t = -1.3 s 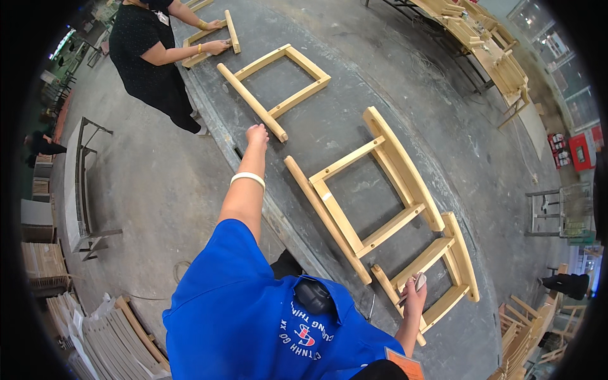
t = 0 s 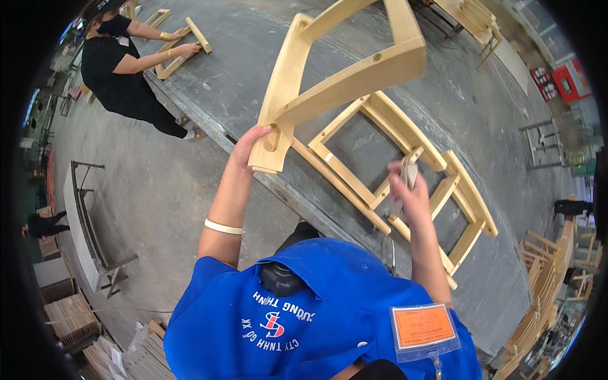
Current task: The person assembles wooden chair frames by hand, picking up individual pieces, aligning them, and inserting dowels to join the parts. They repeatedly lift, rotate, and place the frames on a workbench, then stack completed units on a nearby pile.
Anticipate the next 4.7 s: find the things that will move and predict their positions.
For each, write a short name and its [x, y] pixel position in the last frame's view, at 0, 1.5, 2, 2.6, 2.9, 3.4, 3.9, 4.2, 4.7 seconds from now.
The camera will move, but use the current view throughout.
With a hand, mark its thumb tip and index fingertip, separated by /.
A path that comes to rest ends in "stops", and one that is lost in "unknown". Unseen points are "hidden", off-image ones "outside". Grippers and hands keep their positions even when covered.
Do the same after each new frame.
light wooden chair frame: [337, 71] [398, 112] [444, 158] [470, 297] [472, 321] outside outside [496, 293] [477, 164]
air blow gun with long nozzle: [393, 258] [387, 266] [418, 288] [425, 353] [387, 358] outside [364, 354] [402, 293] [398, 274]
left hand: [267, 128]/[282, 123] [364, 142]/[363, 135] [419, 161]/[416, 147] [469, 277]/[477, 264] [474, 298]/[488, 282] [437, 360]/[454, 366] [451, 354]/[470, 350] [517, 268]/[522, 250] [482, 171]/[483, 163]
right hand: [393, 180]/[392, 167] [386, 282]/[398, 271] [415, 301]/[423, 292] [427, 375]/[429, 373] [386, 367]/[389, 369] outside [363, 360]/[371, 361] [397, 296]/[405, 294] [390, 283]/[401, 278]

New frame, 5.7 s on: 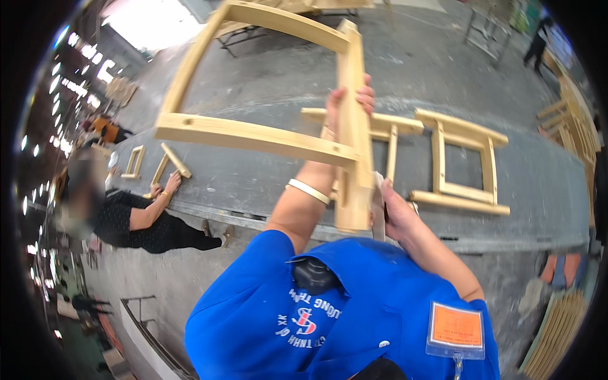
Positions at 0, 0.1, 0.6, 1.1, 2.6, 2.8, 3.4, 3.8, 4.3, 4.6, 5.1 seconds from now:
light wooden chair frame: [275, 95] [281, 97] [324, 92] [344, 119] [398, 176] [395, 180] [416, 171] [425, 157] [423, 149] [433, 154] [480, 177]
folded piece of sandpaper: [378, 204] hidden hidden hidden hidden hidden hidden hidden [474, 222] [461, 230] [472, 238]
left hand: [338, 88]/[365, 76] [347, 93]/[368, 79] [270, 56]/[316, 50] [246, 94]/[271, 97] [242, 154]/[249, 149] [252, 153]/[259, 145] [325, 118]/[330, 87] [342, 111]/[364, 104] [351, 145]/[357, 112] [366, 140]/[375, 105] [273, 323]/[350, 315]
right hand: [383, 183]/[359, 179] [386, 173]/[354, 174] [420, 189]/[397, 166] [396, 209]/[406, 172] [403, 168]/[398, 153] [404, 171]/[401, 156] [468, 154]/[471, 137] [500, 161]/[516, 150] [485, 185]/[474, 185] [463, 201]/[476, 186] [488, 214]/[485, 214]

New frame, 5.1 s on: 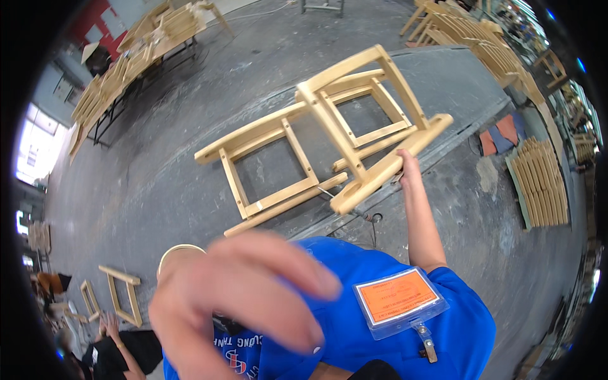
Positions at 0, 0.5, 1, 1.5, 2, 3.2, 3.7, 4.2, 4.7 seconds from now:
light wooden chair frame: [371, 123] [372, 116] [368, 113] [368, 114] [368, 108] [360, 106] stops
stacked pair of wooden chair frames: [268, 168] [268, 168] [268, 168] [268, 168] [268, 168] [236, 178] [177, 234] [174, 242] [170, 235]
folded piece of sandpaper: [399, 178] [398, 154] [390, 149] [393, 150] [398, 151] [280, 162] [205, 231] [283, 246] [356, 287]
left hand: outside outside [150, 343]/[207, 302] [146, 235]/[168, 191] [209, 207]/[215, 203] [217, 209]/[213, 208] [163, 260]/[159, 259] [148, 255]/[135, 254] [261, 215]/[259, 202]
right hand: [399, 149]/[396, 150] [397, 133]/[397, 136] [390, 128]/[390, 132] [391, 128]/[391, 132] [400, 124]/[400, 130] [273, 174]/[277, 166] [198, 244]/[201, 232] [269, 259]/[269, 249] [345, 296]/[345, 283]

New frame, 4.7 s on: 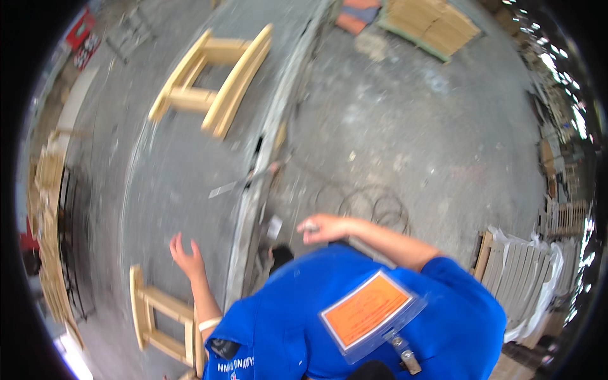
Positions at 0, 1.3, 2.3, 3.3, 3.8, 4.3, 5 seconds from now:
light wooden chair frame: [214, 76] [217, 77] [213, 89] [294, 10] outside outside outside
light wooden chair frame: [214, 85] [222, 82] [217, 92] [296, 10] outside outside outside
folded piece of sandpaper: [310, 227] [412, 132] hidden hidden hidden hidden hidden
left hand: [191, 242]/[180, 235] [188, 84]/[172, 104] [185, 107]/[203, 110] [254, 10]/[262, 17] outside outside outside
right hand: [306, 243]/[299, 231] [407, 131]/[406, 133] [231, 60]/[233, 66] outside/[324, 2] outside outside outside

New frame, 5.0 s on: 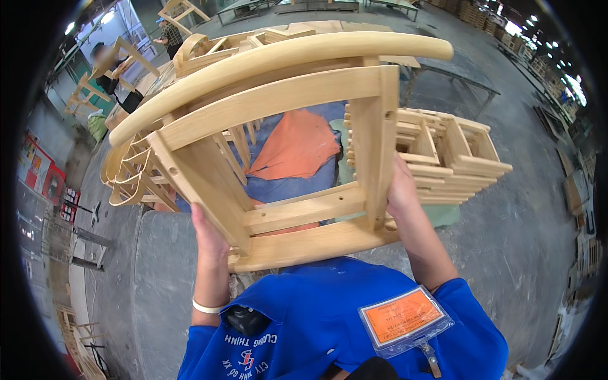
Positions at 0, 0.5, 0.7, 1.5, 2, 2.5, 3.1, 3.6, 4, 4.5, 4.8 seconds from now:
light wooden chair frame: [290, 161] [258, 75] [272, 56] [325, 15] [360, 41] [381, 64] [375, 98] [375, 113] [377, 120] [377, 122] [383, 123]
light wooden chair frame: [290, 148] [255, 60] [269, 40] [331, 9] [360, 29] [383, 53] [379, 90] [378, 108] [380, 114] stops
left hand: [191, 203]/[213, 179] [193, 97]/[206, 94] [207, 69]/[219, 68] [288, 7]/[298, 10] [354, 15]/[362, 25] [392, 35]/[394, 47] [402, 88]/[397, 95] [401, 109]/[395, 113] [404, 115]/[398, 120] [404, 118]/[400, 124] [407, 119]/[403, 123]
right hand: [385, 153]/[370, 144] [312, 56]/[306, 59] [316, 41]/[312, 43] [344, 18]/[349, 18] [352, 38]/[360, 43] [362, 65]/[369, 72] [355, 92]/[358, 94] [357, 108]/[360, 109] [359, 115]/[361, 116] stops

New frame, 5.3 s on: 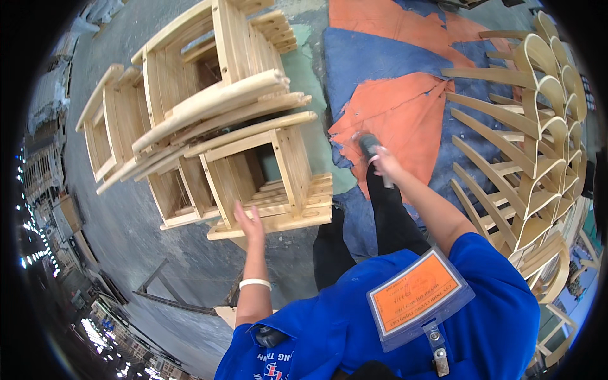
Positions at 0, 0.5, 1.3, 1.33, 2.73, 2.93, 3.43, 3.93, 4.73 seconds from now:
light wooden chair frame: [252, 179] [238, 173] [238, 173] [238, 173] hidden hidden hidden hidden hidden
folded piece of sandpaper: [385, 176] [452, 178] hidden hidden outside hidden hidden hidden hidden
left hand: [253, 206]/[235, 201] [310, 209]/[294, 200] [355, 91]/[344, 88] unknown
right hand: [376, 148]/[372, 152] [446, 180]/[447, 183] [469, 111]/[470, 115] [467, 100]/[468, 105] outside outside outside unknown

